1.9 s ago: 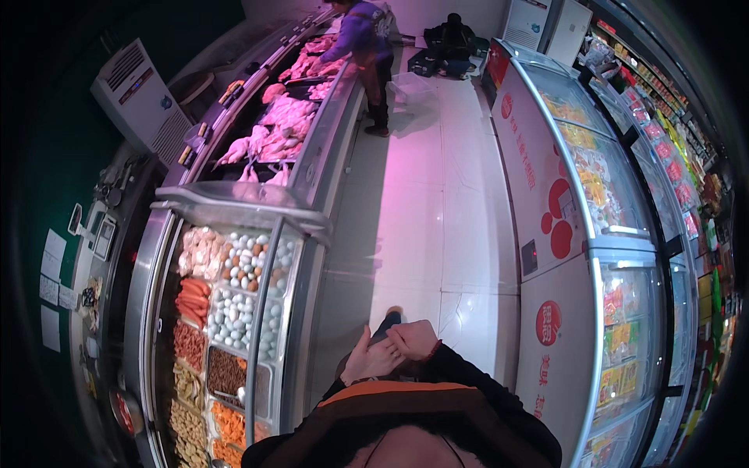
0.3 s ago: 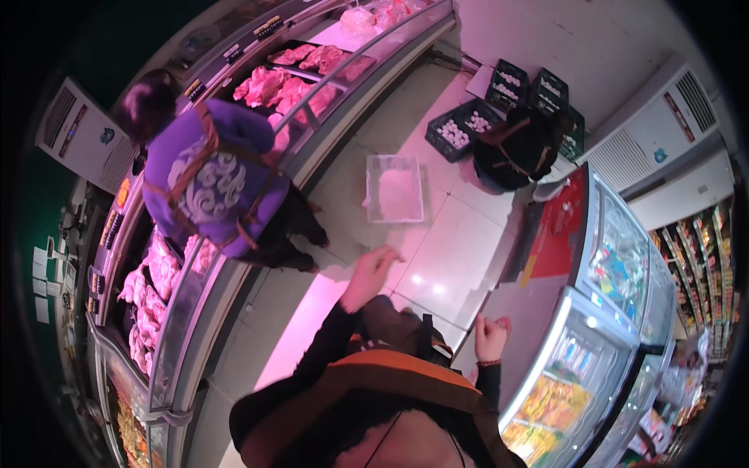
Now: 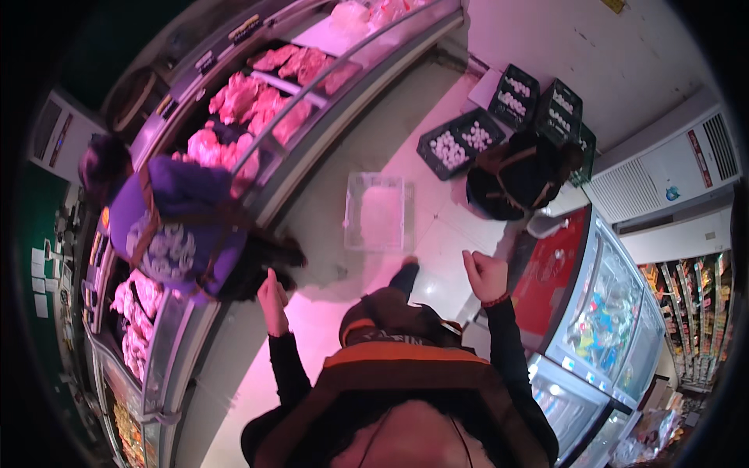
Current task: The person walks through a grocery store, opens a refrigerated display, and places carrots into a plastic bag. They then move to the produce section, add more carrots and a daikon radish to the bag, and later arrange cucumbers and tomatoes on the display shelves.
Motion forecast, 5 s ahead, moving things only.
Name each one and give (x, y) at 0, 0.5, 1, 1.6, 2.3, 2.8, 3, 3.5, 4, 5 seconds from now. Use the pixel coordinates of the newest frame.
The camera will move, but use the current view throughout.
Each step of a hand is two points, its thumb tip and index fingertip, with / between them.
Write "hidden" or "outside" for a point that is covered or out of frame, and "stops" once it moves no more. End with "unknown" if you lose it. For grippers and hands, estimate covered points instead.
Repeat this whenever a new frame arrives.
translucent plastic bag with red stripe: hidden (398, 4) (398, 4) (398, 4) (401, 17) (402, 7) (402, 20) (406, 23) outside outside
left hand: (273, 269)/(278, 291) (427, 90)/(425, 105) (385, 48)/(389, 57) (361, 6)/(366, 9) (407, 4)/(410, 6) (406, 11)/(404, 17) (406, 25)/(403, 33) (404, 31)/(386, 36) (392, 12)/(388, 11) (396, 9)/(387, 9)
right hand: (465, 257)/(475, 273) (483, 146)/(487, 159) (467, 29)/(474, 39) outside/(437, 1) (401, 18)/(399, 20) (418, 11)/(418, 13) (417, 23)/(415, 24) (423, 28)/(416, 27) (387, 12)/(386, 14) (387, 12)/(388, 10)

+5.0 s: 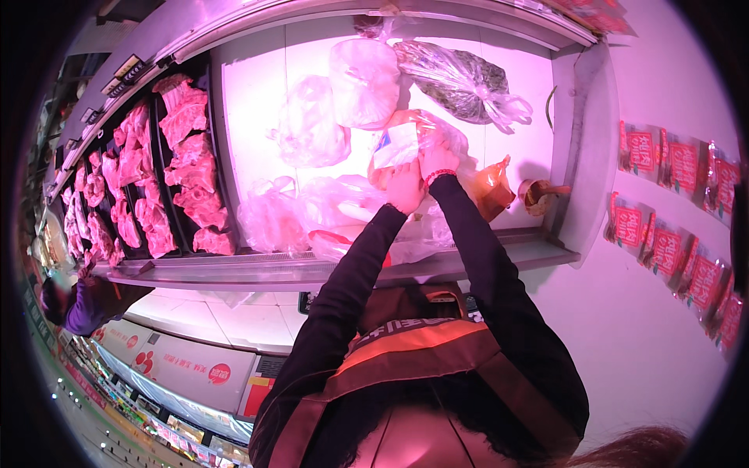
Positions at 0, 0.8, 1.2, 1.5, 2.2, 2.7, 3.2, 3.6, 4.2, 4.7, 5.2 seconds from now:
orange carrot: hidden (395, 188) (342, 227) (300, 218) (366, 232) hidden hidden hidden hidden hidden hidden
orange carrot: hidden hidden hidden hidden hidden (390, 220) (374, 227) stops
orange carrot: hidden hidden hidden hidden hidden hidden hidden hidden hidden (405, 186) (371, 197)
left hand: (425, 179)/(416, 156) (391, 198)/(386, 165) (361, 231)/(341, 207) (325, 222)/(311, 198) (372, 233)/(371, 215) (390, 219)/(386, 195) (381, 233)/(376, 218) (382, 228)/(374, 212) (375, 234)/(369, 219) (387, 221)/(372, 195) (370, 232)/(364, 219)
right hand: (426, 148)/(442, 138) (393, 196)/(401, 174) (387, 167)/(390, 167) (389, 175)/(392, 173) (411, 141)/(418, 133) (403, 228)/(405, 209) (424, 143)/(430, 133) (429, 129)/(435, 130) (423, 131)/(423, 129) (417, 203)/(428, 191) (424, 135)/(425, 129)

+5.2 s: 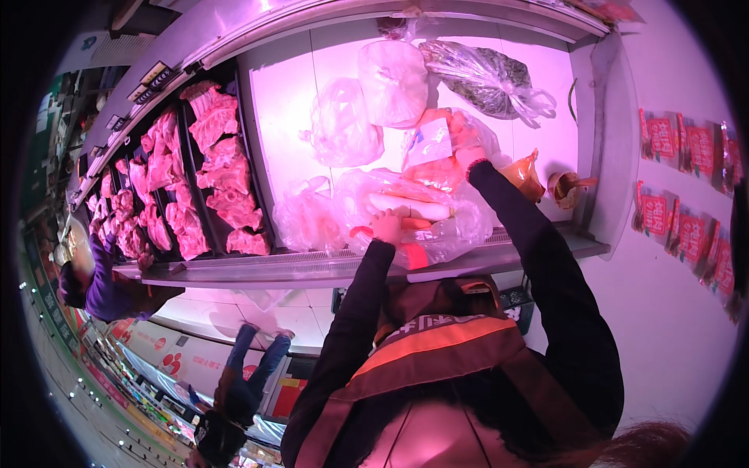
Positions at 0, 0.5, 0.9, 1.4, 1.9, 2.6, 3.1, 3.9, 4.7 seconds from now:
orange carrot: hidden hidden hidden (432, 213) (408, 224) (417, 230) (413, 217) stops
orange carrot: hidden hidden hidden hidden hidden hidden (452, 187) (401, 199) (401, 199)
left hand: (406, 229)/(399, 217) (407, 233)/(397, 218) (407, 232)/(396, 220) (428, 227)/(415, 200) (408, 239)/(403, 223) (405, 242)/(408, 226) (394, 262)/(375, 249) (387, 243)/(377, 238) (375, 226)/(365, 211)
right hand: (455, 132)/(456, 126) (453, 130)/(464, 132) (439, 143)/(446, 128) (443, 233)/(455, 200) (446, 154)/(447, 144) (448, 129)/(457, 122) (460, 204)/(471, 188) (449, 173)/(452, 162) (453, 172)/(458, 153)

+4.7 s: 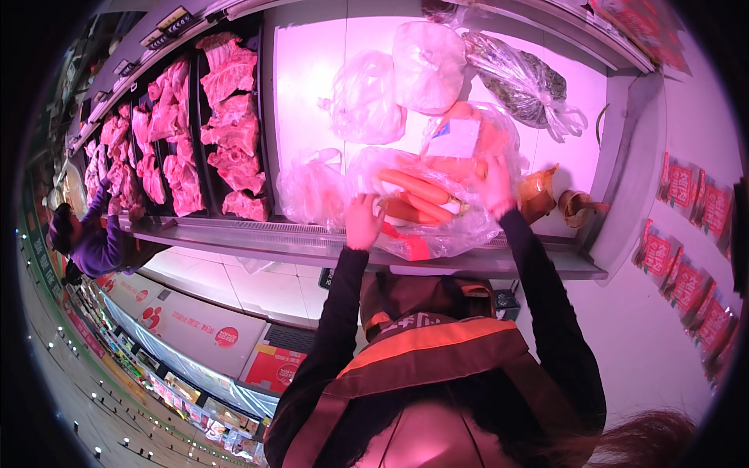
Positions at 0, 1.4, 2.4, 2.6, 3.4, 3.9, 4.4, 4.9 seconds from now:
translucent plastic bag with red stripe: (421, 201) (364, 311) (221, 407) (215, 421) (196, 397) (140, 369) (117, 332) (97, 313)
left hand: (384, 210)/(376, 193) (295, 294)/(296, 298) (275, 415)/(276, 417) (282, 444)/(279, 442) (228, 414)/(228, 415) (159, 380)/(160, 381) (123, 337)/(122, 337) (109, 318)/(109, 318)
right hand: (474, 170)/(483, 153) (495, 247)/(491, 234) (203, 352)/(201, 354) (203, 376)/(201, 379) (196, 367)/(196, 370) (139, 335)/(138, 336) (114, 308)/(115, 309) (96, 294)/(97, 296)

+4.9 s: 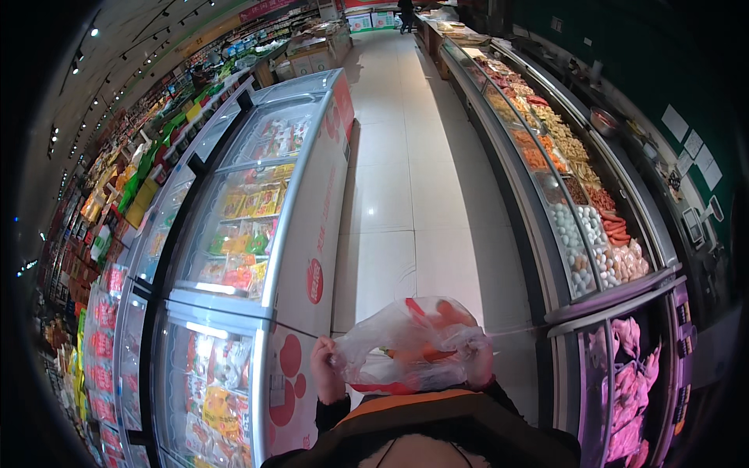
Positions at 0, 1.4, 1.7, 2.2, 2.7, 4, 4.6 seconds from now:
translucent plastic bag with red stripe: (407, 346) (377, 56) (372, 48) (343, 43) (316, 45) (237, 64) (210, 79)
left hand: (331, 347)/(333, 351) (360, 50)/(360, 50) (356, 43)/(356, 43) (331, 47)/(332, 46) (304, 49)/(305, 48) (232, 68)/(232, 67) (203, 84)/(203, 83)
right hand: (474, 342)/(466, 342) (407, 54)/(405, 56) (397, 48)/(395, 49) (356, 37)/(356, 38) (325, 41)/(324, 42) (242, 61)/(241, 62) (218, 73)/(218, 74)

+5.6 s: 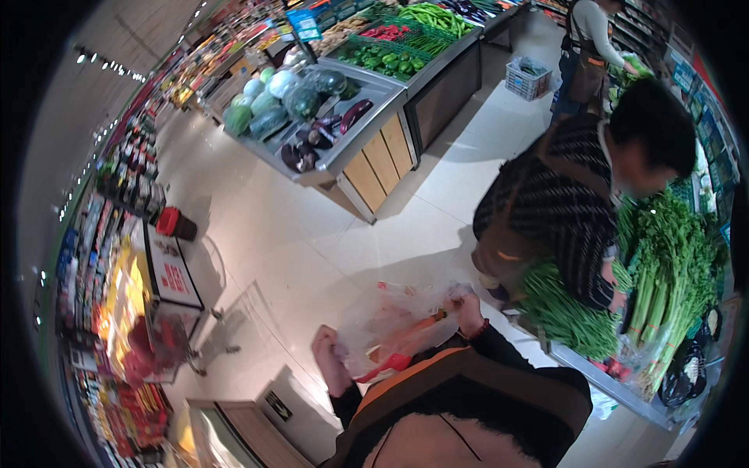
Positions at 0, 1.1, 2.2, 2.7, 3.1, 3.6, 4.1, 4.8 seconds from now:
translucent plastic bag with red stripe: (396, 330) (470, 52) (519, 3) outside outside outside outside outside
left hand: (329, 343)/(331, 349) (449, 37)/(447, 36) outside outside outside outside outside outside
right hand: (457, 295)/(455, 299) (508, 72)/(502, 72) (548, 11)/(547, 13) outside/(552, 0) outside outside outside outside

